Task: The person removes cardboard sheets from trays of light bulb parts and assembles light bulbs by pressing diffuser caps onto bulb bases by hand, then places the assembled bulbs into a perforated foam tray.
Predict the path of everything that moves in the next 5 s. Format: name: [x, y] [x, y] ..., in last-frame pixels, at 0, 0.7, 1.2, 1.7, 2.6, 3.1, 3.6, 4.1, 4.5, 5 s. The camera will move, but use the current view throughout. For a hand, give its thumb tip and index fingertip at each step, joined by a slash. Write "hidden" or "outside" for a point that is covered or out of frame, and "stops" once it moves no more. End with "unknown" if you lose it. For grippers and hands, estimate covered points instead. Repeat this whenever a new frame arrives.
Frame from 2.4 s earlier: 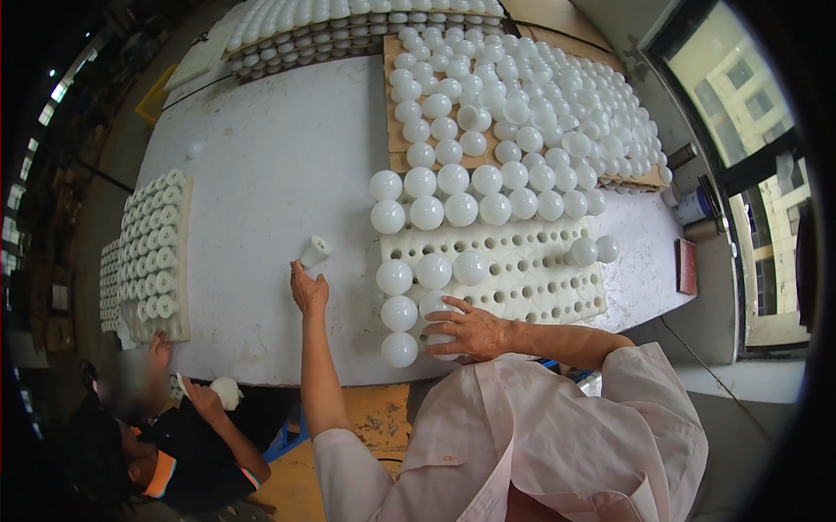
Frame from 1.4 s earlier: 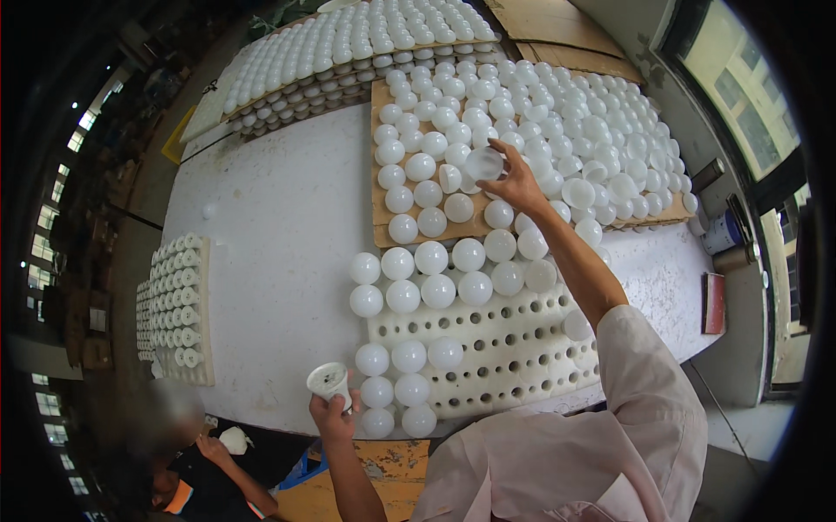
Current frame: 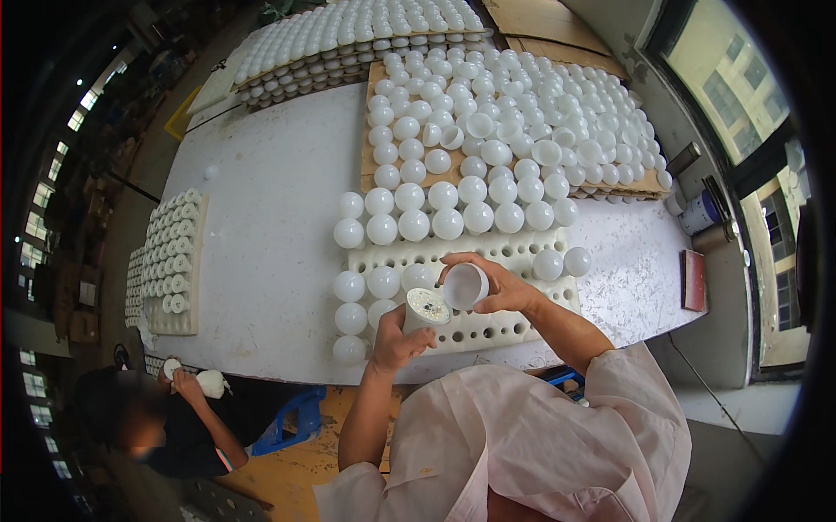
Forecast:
white LED bulb base: [426, 312] [428, 335] [435, 341] [438, 287] hidden hidden hidden hidden hidden hidden
white diffuser cap: [464, 286] [451, 332] [458, 338] [460, 273] [421, 311] stops
white LED bulb base: hidden hidden [279, 305] [293, 311] [309, 319] [304, 301] [390, 287] [418, 321] [413, 334] [419, 342]
white diffuser cap: [431, 134] [431, 134] [431, 134] [431, 134] [431, 134] [435, 141] [450, 219] [458, 292] [451, 305] [447, 332]
left hand: [426, 329]/[432, 312] [444, 351]/[438, 335] [454, 357]/[443, 342] [338, 293]/[332, 281] [328, 332]/[317, 322] [327, 320]/[316, 301] [409, 317]/[412, 292] [429, 342]/[431, 321] [431, 355]/[431, 327] [440, 363]/[430, 340]
right hand: [474, 315]/[444, 259] [452, 356]/[420, 316] [453, 357]/[437, 336] [454, 298]/[450, 251] [446, 150]/[447, 123] [438, 159]/[440, 131] [467, 232]/[445, 200] [476, 306]/[438, 272] [466, 323]/[431, 289] [457, 363]/[429, 313]

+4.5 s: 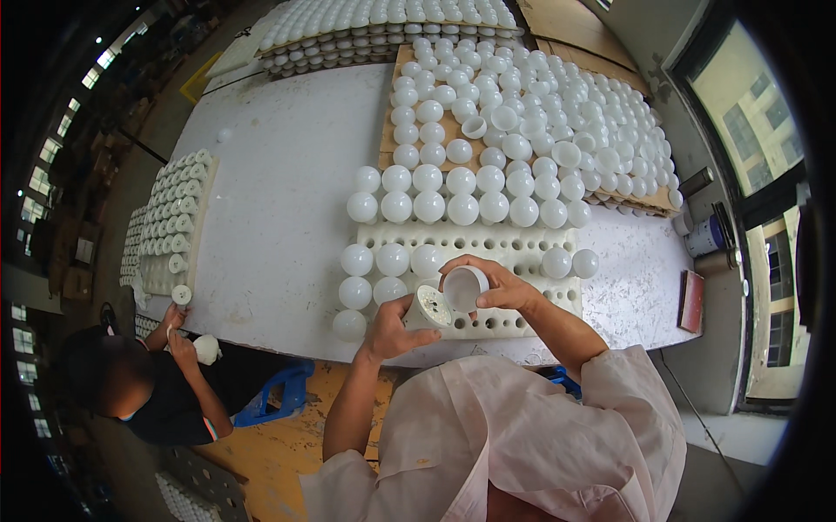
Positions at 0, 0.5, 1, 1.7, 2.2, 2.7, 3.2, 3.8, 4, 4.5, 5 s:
white LED bulb base: [427, 311] [429, 321] [429, 321] [435, 299] [463, 248] hidden hidden hidden hidden hidden hidden
white diffuser cap: [464, 287] [454, 316] [450, 324] [453, 293] [496, 245] [466, 260] stops
white LED bulb base: hidden [335, 264] [335, 264] [335, 264] [335, 264] [287, 233] [287, 230] [475, 194] [510, 234] [493, 287] [462, 316]
white diffuser cap: [474, 127] [474, 127] [474, 127] [474, 127] [474, 127] [474, 127] [476, 128] [499, 225] [505, 253] [492, 279] [469, 319]
left hand: [436, 337]/[438, 310] [442, 348]/[434, 323] [451, 332]/[438, 327] [449, 296]/[451, 307] [348, 258]/[342, 249] [310, 246]/[287, 253] [300, 257]/[293, 257] [451, 271]/[453, 251] [463, 289]/[466, 269] [459, 312]/[458, 295] [460, 341]/[450, 324]
right hand: [476, 307]/[443, 271] [461, 349]/[437, 296] [453, 346]/[429, 302] [443, 321]/[436, 276] [483, 270]/[495, 224] [484, 257]/[484, 229] [488, 145]/[480, 130] [499, 252]/[501, 203] [510, 280]/[497, 230] [491, 312]/[480, 241] [468, 346]/[440, 289]

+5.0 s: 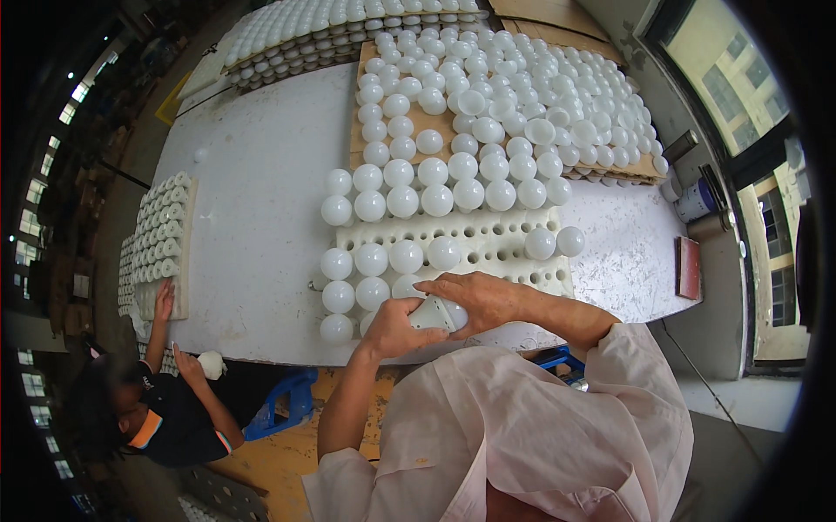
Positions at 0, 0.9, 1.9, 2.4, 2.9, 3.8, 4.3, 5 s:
white LED bulb base: [427, 315] [428, 310] [449, 297] [432, 284] hidden hidden hidden hidden
white diffuser cap: [452, 312] [447, 298] [459, 289] [457, 272] [486, 246] [479, 248] stops
white LED bulb base: hidden hidden [279, 253] [279, 253] [279, 253] [288, 275] [448, 254] [436, 294]
white diffuser cap: [501, 107] [501, 107] [501, 107] [501, 107] [504, 108] [509, 108] [495, 225] [464, 283]
left hand: [445, 335]/[434, 318] [443, 300]/[442, 313] [468, 323]/[432, 299] [407, 277]/[409, 283] [290, 267]/[273, 276] [292, 285]/[285, 273] [457, 281]/[458, 261] [452, 318]/[443, 303]
right hand: [454, 339]/[418, 285] [442, 324]/[429, 298] [446, 279]/[443, 287] [450, 302]/[452, 247] [490, 261]/[492, 233] [503, 125]/[515, 93] [511, 236]/[485, 198] [460, 320]/[441, 253]

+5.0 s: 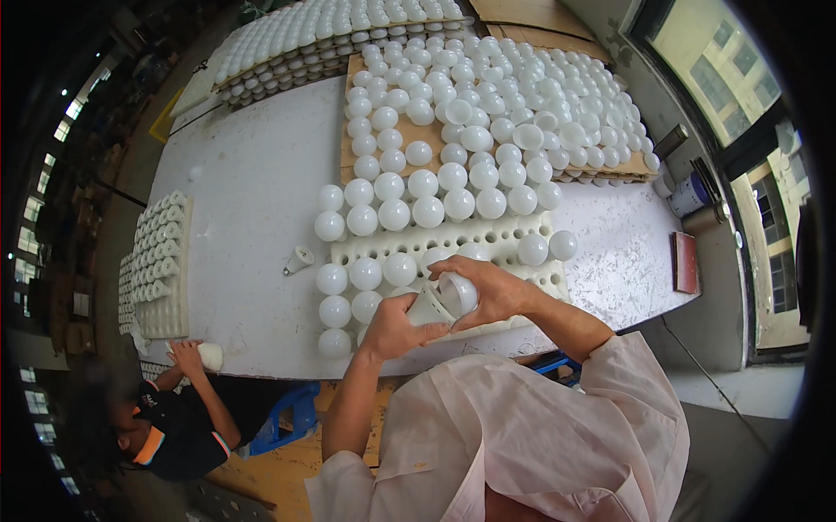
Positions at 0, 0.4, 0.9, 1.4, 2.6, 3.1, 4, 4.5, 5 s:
white LED bulb base: [428, 307] [428, 323] [425, 331] [426, 333] hidden hidden hidden hidden hidden
white diffuser cap: [457, 294] [450, 320] [448, 332] [447, 334] [437, 296] stops
white LED bulb base: [299, 260] [299, 260] [299, 260] [299, 260] [243, 269] [255, 255] [521, 228] [515, 286] [475, 325]
white diffuser cap: [528, 137] [528, 137] [528, 137] [528, 137] [528, 137] [553, 153] [533, 205] [495, 265] [471, 305]
left hand: [446, 329]/[437, 314] [448, 342]/[436, 331] [445, 326]/[443, 318] [444, 328]/[438, 333] [262, 272]/[255, 294] [265, 266]/[262, 273] [455, 301]/[453, 268] [462, 313]/[463, 294] [462, 332]/[451, 322]
right hand: [455, 330]/[432, 266] [449, 345]/[424, 299] [444, 343]/[417, 316] [437, 351]/[429, 326] [456, 313]/[445, 296] [552, 172]/[555, 145] [534, 225]/[526, 187] [512, 287]/[477, 239] [474, 337]/[447, 284]

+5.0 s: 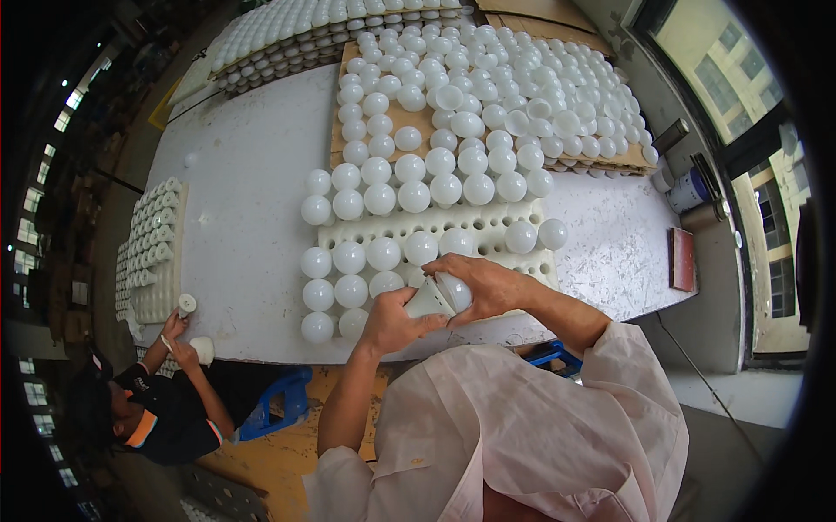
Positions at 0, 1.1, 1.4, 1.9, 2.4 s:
white LED bulb base: [427, 303] [389, 282] hidden hidden hidden
white diffuser cap: [452, 291] [439, 272] [399, 321] stops
white LED bulb base: hidden [243, 228] [243, 228] [219, 246] [228, 244]
left hand: [442, 318]/[433, 308] [384, 282]/[380, 273] [284, 267]/[277, 265] [247, 248]/[237, 266] [249, 255]/[245, 256]
right hand: [455, 325]/[428, 268] [427, 302]/[420, 259] [419, 336]/[383, 326] [415, 348]/[385, 336] [456, 173]/[456, 143]

